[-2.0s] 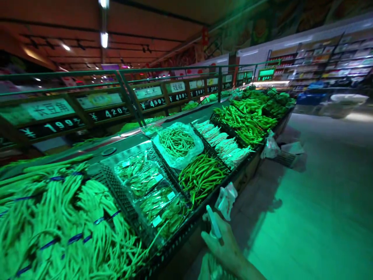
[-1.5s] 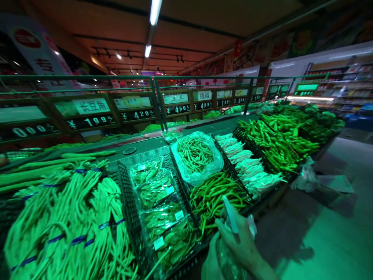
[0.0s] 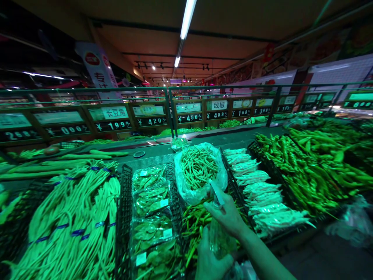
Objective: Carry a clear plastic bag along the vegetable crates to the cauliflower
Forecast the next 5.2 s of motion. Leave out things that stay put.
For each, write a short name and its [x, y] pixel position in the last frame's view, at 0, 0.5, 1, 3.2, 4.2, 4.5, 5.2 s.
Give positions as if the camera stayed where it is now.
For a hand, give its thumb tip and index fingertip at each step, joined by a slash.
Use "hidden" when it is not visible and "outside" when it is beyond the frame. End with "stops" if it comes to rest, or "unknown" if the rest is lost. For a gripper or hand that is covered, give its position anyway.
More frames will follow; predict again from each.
clear plastic spray bottle: [220, 226] [225, 231] [220, 201] [285, 216] [320, 227] [325, 200] [350, 214]
left hand: [234, 254]/[219, 228] [240, 263]/[224, 230] unknown
right hand: [205, 203]/[207, 198] [212, 205]/[213, 198] [209, 180]/[211, 174] [269, 193]/[267, 189] [303, 202]/[301, 201] [310, 178]/[310, 177] [329, 190]/[329, 190]

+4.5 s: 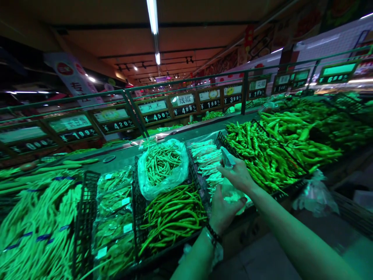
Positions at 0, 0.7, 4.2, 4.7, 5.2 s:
clear plastic spray bottle: [231, 185] [262, 194] [299, 154] [278, 158] [295, 160]
left hand: [247, 199]/[232, 186] [279, 210]/[262, 196] [318, 169]/[289, 159] unknown
right hand: [218, 167]/[221, 166] [247, 174]/[249, 174] [288, 139]/[288, 133] [266, 147]/[265, 144] [280, 147]/[280, 142]

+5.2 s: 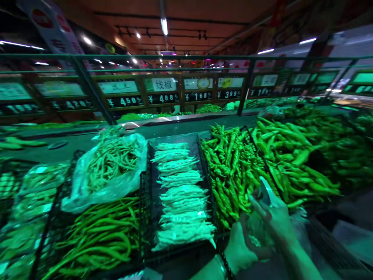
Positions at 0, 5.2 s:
clear plastic spray bottle: [262, 223] outside
left hand: [286, 266]/[263, 221] outside/[369, 157]
right hand: [248, 195]/[255, 181] [368, 139]/[356, 136]

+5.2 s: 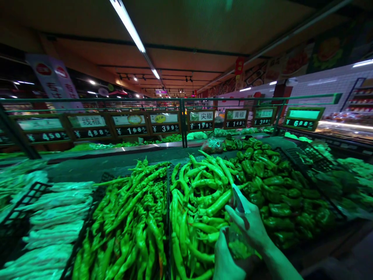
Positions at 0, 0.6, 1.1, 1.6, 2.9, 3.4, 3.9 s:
clear plastic spray bottle: [238, 233] [213, 234] [228, 222] [249, 251] [333, 263] [330, 247] [310, 208]
right hand: [226, 205]/[228, 196] [197, 213]/[199, 210] [217, 194]/[220, 186] [236, 218]/[241, 202] [309, 232]/[301, 217] [308, 218]/[299, 210] [293, 189]/[291, 188]

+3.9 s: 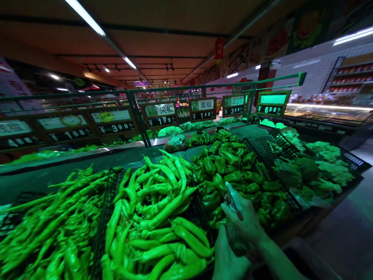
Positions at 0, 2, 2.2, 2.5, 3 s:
clear plastic spray bottle: [237, 227] [272, 223] [265, 214] [252, 194] [247, 166]
right hand: [222, 204]/[224, 201] [254, 199]/[254, 195] [250, 192]/[250, 191] [240, 175]/[241, 163] [238, 149]/[239, 141]

